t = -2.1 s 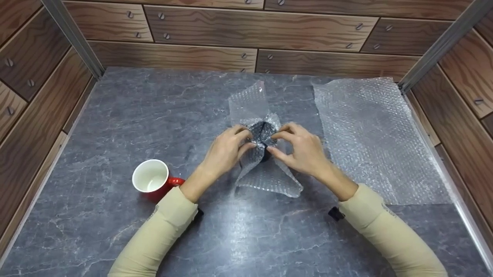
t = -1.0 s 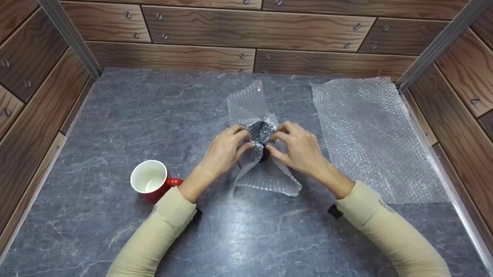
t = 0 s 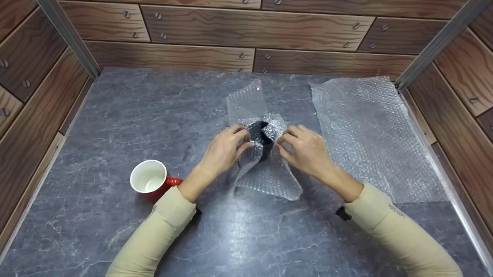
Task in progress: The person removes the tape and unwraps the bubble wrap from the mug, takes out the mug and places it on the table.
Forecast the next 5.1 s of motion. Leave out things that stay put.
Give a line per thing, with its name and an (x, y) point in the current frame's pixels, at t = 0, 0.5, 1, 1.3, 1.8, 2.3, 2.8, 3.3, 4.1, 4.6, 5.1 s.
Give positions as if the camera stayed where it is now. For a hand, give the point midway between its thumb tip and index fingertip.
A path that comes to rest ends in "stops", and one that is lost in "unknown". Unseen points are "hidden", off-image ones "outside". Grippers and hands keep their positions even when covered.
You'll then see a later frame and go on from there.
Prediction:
right hand: (286, 148) (291, 148) (299, 150) (303, 152) (309, 155) (314, 156) (322, 156) (325, 158) (321, 166) (321, 166) (322, 159)

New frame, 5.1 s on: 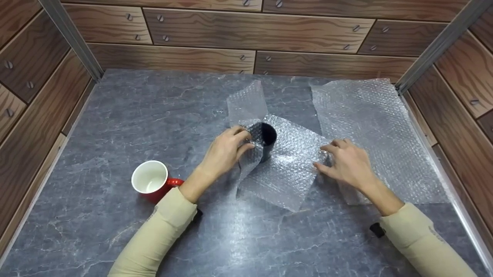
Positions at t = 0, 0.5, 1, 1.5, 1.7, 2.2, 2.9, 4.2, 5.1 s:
left hand: (260, 146) (260, 147) (260, 147) (260, 147) (260, 146) (260, 146) (267, 152) (261, 149) (246, 145)
right hand: (322, 160) (307, 153) (288, 148) (281, 146) (279, 147) (279, 147) (279, 147) (283, 150) (287, 151)

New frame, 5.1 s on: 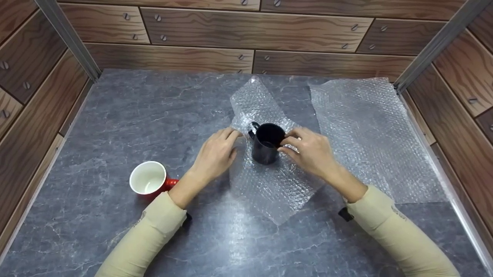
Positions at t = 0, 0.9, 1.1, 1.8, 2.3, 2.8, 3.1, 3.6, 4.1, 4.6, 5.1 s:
black mug: (267, 143) (274, 143) (273, 143) (276, 143) stops
left hand: (245, 145) (231, 147) (230, 149) (234, 153) (238, 156) (238, 157) (238, 156) (247, 153) (270, 145) (282, 140) (286, 141)
right hand: (286, 151) (291, 152) (291, 151) (293, 151) (293, 152) (294, 151) (293, 151) (297, 150) (303, 154) (303, 164) (302, 169)

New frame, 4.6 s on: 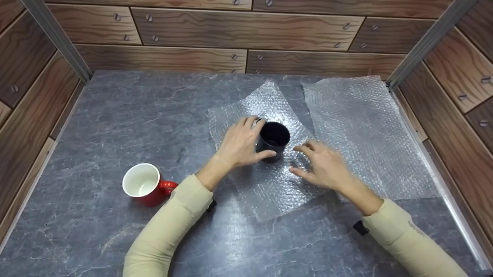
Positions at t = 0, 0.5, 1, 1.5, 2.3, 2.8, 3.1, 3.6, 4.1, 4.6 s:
black mug: (273, 142) (273, 142) (273, 141) (274, 141) (266, 141) (246, 134) (236, 132) (219, 132) (210, 132) (204, 135)
clear bubble wrap sheet: (267, 151) (267, 151) (267, 151) (267, 151) (267, 151) (268, 149) (269, 147) (269, 144) (272, 141) (273, 139)
left hand: (276, 140) (280, 140) (284, 141) (284, 143) (274, 141) (257, 131) (247, 128) (228, 129) (218, 129) (213, 131)
right hand: (298, 163) (297, 168) (295, 170) (294, 171) (293, 173) (293, 171) (292, 171) (293, 168) (292, 165) (291, 162)

